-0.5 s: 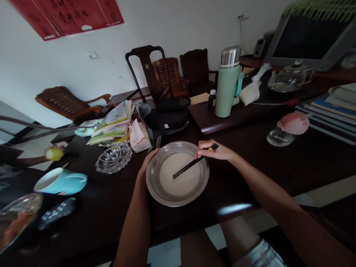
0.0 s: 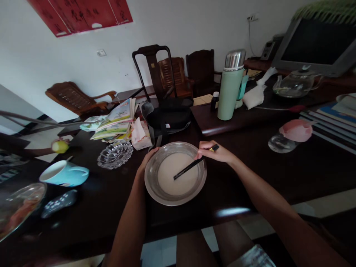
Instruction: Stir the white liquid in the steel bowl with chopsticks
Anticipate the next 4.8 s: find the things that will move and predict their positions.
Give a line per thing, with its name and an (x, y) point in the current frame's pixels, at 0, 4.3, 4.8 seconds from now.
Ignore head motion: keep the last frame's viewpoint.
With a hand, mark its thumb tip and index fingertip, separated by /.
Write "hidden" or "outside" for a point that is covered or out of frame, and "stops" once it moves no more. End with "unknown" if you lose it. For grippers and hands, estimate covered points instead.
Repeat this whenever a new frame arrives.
pair of black chopsticks: (196, 162) (196, 158) (198, 155)
left hand: (159, 149)/(162, 150) (155, 148)/(153, 141) unknown

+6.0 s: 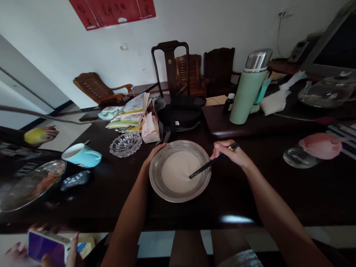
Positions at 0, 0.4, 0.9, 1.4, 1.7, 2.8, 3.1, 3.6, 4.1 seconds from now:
pair of black chopsticks: (213, 161) (213, 157) (207, 155) (205, 156) (205, 165) (202, 159) (204, 162) (209, 151) (211, 153)
right hand: (214, 145)/(216, 158) (214, 146)/(215, 156) (209, 149)/(209, 156) (206, 151)/(206, 157) (207, 154)/(208, 163) (206, 153)/(206, 159) (207, 152)/(208, 160) (215, 134)/(223, 122) (212, 140)/(209, 146)

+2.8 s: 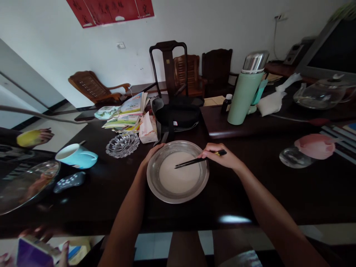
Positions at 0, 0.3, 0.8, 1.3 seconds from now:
pair of black chopsticks: (200, 159) (202, 162) (207, 151) (209, 154)
right hand: (204, 154)/(204, 160) (205, 152)/(206, 160) (213, 135)/(221, 122) (210, 141)/(207, 146)

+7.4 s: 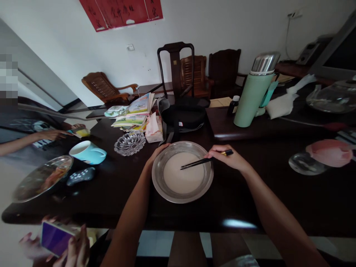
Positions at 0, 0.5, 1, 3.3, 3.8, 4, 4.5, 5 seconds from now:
pair of black chopsticks: (206, 159) (207, 160) (208, 160) (203, 162) (204, 163) (213, 161) (212, 160) (208, 163)
left hand: (137, 196)/(146, 172) (168, 151)/(170, 142) (169, 146)/(170, 136) (168, 149)/(172, 142) unknown

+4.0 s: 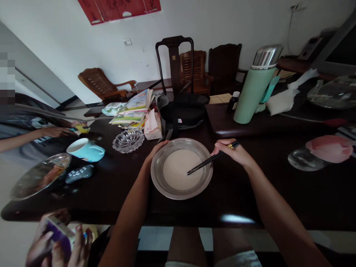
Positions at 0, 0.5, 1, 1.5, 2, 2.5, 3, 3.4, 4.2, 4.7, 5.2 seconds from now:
pair of black chopsticks: (212, 158) (212, 157) (207, 160) (203, 160) (202, 162) (205, 160) (210, 159) (213, 157) (201, 162) (202, 159) (204, 158)
left hand: outside/(76, 245) (150, 176)/(151, 163) (166, 141)/(169, 142) (168, 141)/(171, 143) (166, 142)/(169, 142) (165, 143)/(168, 139) unknown
right hand: (213, 145)/(213, 155) (213, 145)/(212, 154) (209, 149)/(208, 157) (207, 152)/(206, 158) (207, 153)/(206, 159) (208, 151)/(207, 158) (211, 148)/(211, 156) (215, 145)/(214, 153) (206, 154)/(204, 160) (207, 152)/(205, 157) (208, 151)/(207, 156)

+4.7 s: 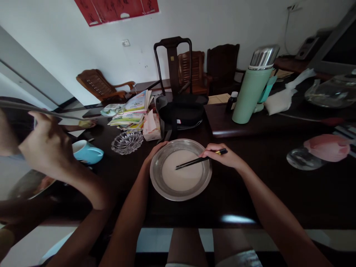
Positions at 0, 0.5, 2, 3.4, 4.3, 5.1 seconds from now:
pair of black chopsticks: (201, 159) (203, 159) (212, 155) (211, 152) (203, 157) (202, 164)
right hand: (206, 153)/(204, 158) (207, 151)/(206, 157) (212, 146)/(211, 155) (213, 144)/(212, 151) (207, 152)/(206, 157) (206, 154)/(206, 161)

